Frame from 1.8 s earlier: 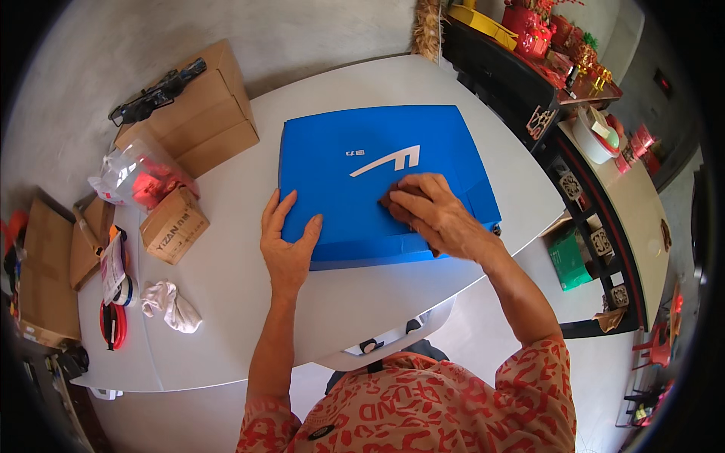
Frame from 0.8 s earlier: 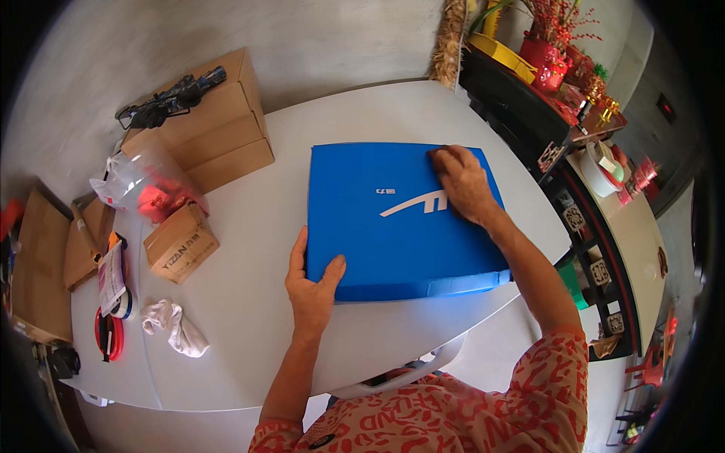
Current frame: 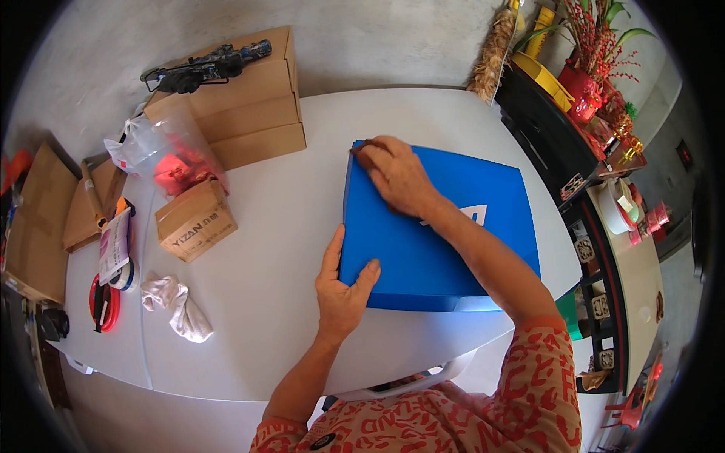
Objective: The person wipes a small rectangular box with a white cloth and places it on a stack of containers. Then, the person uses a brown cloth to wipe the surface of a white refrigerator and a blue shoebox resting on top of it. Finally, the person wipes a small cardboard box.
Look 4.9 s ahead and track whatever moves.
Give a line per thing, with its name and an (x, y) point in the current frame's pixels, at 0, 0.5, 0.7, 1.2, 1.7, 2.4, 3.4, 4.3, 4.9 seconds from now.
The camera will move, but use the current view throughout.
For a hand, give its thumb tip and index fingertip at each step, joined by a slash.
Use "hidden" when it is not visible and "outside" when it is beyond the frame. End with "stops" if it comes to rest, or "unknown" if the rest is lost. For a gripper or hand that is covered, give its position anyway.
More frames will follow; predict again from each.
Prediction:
blue shoebox with white logo: (438, 221) (438, 221) (438, 221) (438, 221) (438, 221) (445, 224) (447, 234) (443, 272) (441, 268)
brown cloth: (365, 152) (354, 188) (361, 239) (406, 200) (369, 273) (523, 240) (525, 210) (494, 222) (487, 222)
left hand: (374, 261)/(346, 228) (352, 252)/(340, 224) (337, 251)/(340, 223) (341, 248)/(342, 224) (338, 246)/(333, 219) (348, 236)/(333, 210) (399, 194)/(352, 164) (446, 211)/(417, 166) (444, 209)/(418, 168)
right hand: (368, 166)/(363, 155) (372, 210)/(350, 196) (382, 267)/(358, 256) (406, 225)/(398, 208) (376, 299)/(369, 282) (527, 230)/(521, 228) (523, 214)/(520, 210) (495, 240)/(494, 223) (491, 246)/(488, 227)

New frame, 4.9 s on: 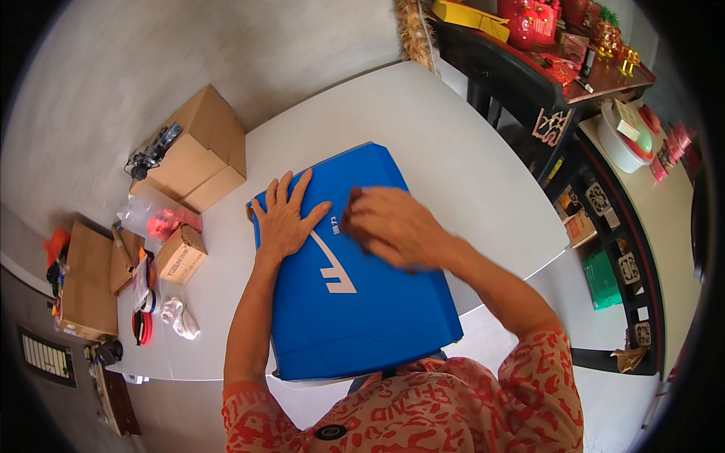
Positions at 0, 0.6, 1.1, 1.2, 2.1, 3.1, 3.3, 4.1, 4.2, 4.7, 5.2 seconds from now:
brown cloth: (356, 215) (394, 198) (399, 212) (411, 245) (378, 163) (473, 308) (439, 281) (338, 340) (320, 349) (427, 327) (352, 321)
left hand: (331, 209)/(308, 175) (365, 221)/(352, 180) (403, 232)/(370, 176) (405, 233)/(383, 184) (412, 240)/(396, 203) (406, 218)/(397, 199) (410, 216)/(400, 199) (419, 213)/(406, 192) (421, 214)/(408, 191) (423, 214)/(410, 190) (429, 217)/(416, 191)
right hand: (371, 239)/(356, 221) (401, 191)/(387, 178) (405, 204)/(383, 207) (418, 237)/(396, 234) (388, 163)/(370, 158) (484, 301)/(466, 301) (445, 288)/(427, 280) (333, 359)/(335, 344) (318, 368)/(315, 358) (425, 331)/(434, 332) (356, 338)/(356, 328)

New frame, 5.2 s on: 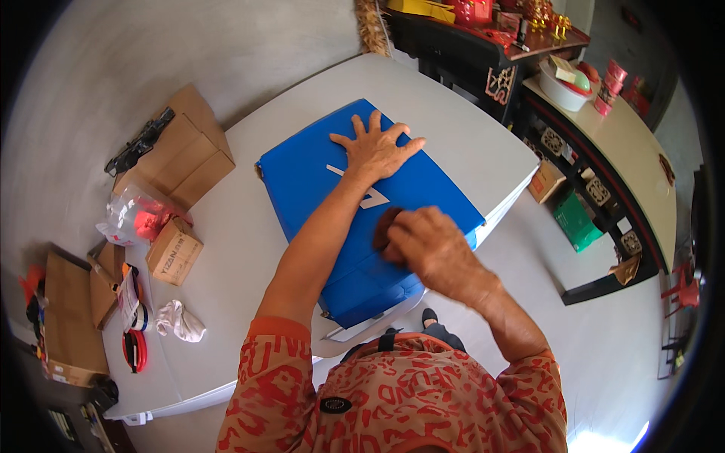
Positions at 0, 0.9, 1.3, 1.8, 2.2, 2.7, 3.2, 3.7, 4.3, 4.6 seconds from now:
blue shoebox with white logo: (369, 204) (356, 209) (355, 216) (360, 212) (364, 213) (370, 212) (370, 210) (364, 213) (363, 211) (361, 207)
brown cloth: (389, 232) (434, 194) (407, 180) (397, 133) (395, 208) (380, 121) (396, 189) (412, 133) (421, 173) (414, 211)
left hand: (423, 146)/(404, 134) (315, 200)/(272, 183) (320, 201)/(283, 174) (322, 197)/(285, 173) (324, 200)/(288, 175) (327, 202)/(291, 177) (325, 199)/(290, 176) (322, 203)/(286, 177) (322, 198)/(285, 174) (405, 288)/(390, 235)
right hand: (395, 252)/(395, 238) (436, 209)/(438, 195) (421, 199)/(409, 174) (400, 147)/(394, 136) (407, 225)/(395, 211) (383, 123)/(380, 121) (418, 211)/(398, 196) (424, 133)/(412, 120) (433, 197)/(425, 171) (432, 235)/(411, 211)

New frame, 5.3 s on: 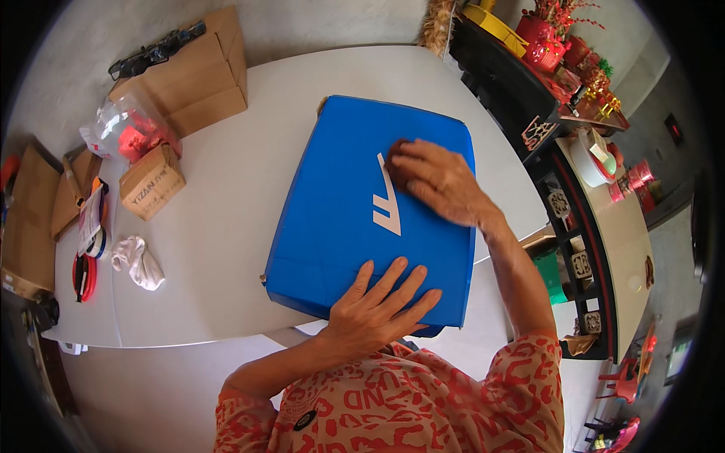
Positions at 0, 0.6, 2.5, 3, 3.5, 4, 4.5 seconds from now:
brown cloth: (400, 164) (376, 163) (286, 220) (329, 117) (441, 128) (519, 279) (489, 198)
right hand: (412, 185)/(399, 168) (390, 181)/(375, 159) (299, 238)/(291, 230) (336, 131)/(333, 118) (436, 140)/(437, 130) (557, 238)/(547, 242) (565, 150)/(551, 143)

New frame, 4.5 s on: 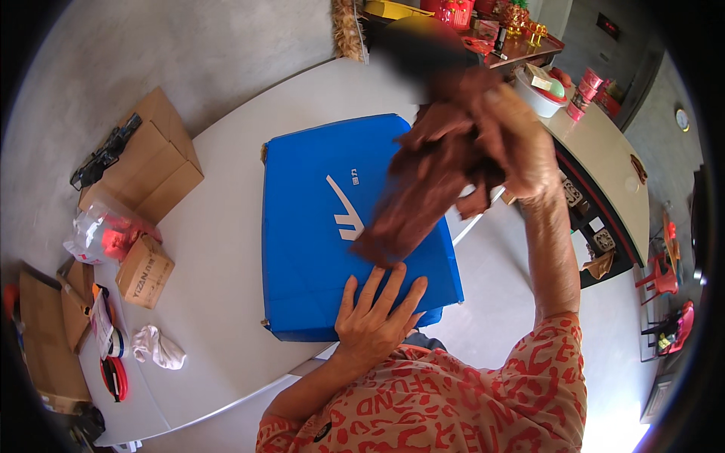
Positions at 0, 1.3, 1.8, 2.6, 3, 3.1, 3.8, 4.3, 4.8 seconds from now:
brown cloth: (428, 176) (355, 231) (357, 217) (332, 230) (332, 247) (313, 236) (267, 248) (319, 300) (382, 297)
left hand: (418, 313)/(421, 285) (398, 308)/(384, 276) (401, 314)/(407, 280) (422, 310)/(420, 280) (301, 300)/(261, 275) (304, 302)/(264, 273) (294, 305)/(254, 276) (273, 299)/(278, 272) (283, 298)/(292, 279)
right hand: (481, 100)/(466, 99) (363, 245)/(340, 228) (372, 228)/(347, 212) (354, 251)/(325, 234) (344, 266)/(318, 244) (322, 252)/(300, 230) (271, 264)/(267, 255) (337, 324)/(316, 308) (381, 325)/(371, 317)

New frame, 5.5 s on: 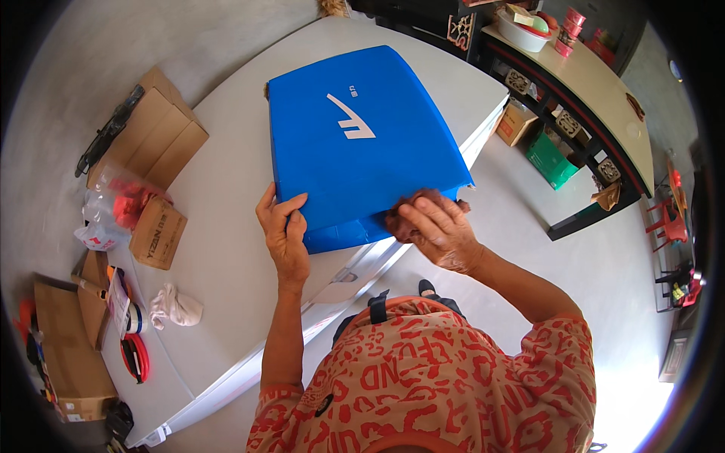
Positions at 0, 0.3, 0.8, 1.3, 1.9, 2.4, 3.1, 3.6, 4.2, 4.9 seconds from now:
blue shoebox with white logo: (357, 136) (357, 135) (360, 134) (357, 139) (343, 138) (330, 161) (336, 159) (338, 156) stops
brown cloth: (410, 215) (445, 209) (327, 239) (460, 225) (428, 192) (363, 160) (435, 133) (407, 109) (392, 107) (366, 86)
left hand: (295, 215)/(305, 198) (293, 214)/(303, 197) (286, 216)/(297, 195) (288, 217)/(283, 194) (251, 190)/(258, 180) (232, 157)/(235, 155) (422, 201)/(399, 147) (430, 217)/(411, 168) (436, 208)/(431, 168) (439, 195)/(430, 167)
right hand: (409, 238)/(409, 234) (446, 230)/(444, 211) (336, 260)/(324, 247) (472, 228)/(472, 215) (411, 222)/(421, 176) (368, 177)/(359, 159) (430, 142)/(427, 126) (418, 111)/(394, 100) (400, 111)/(380, 103) (368, 88)/(352, 84)

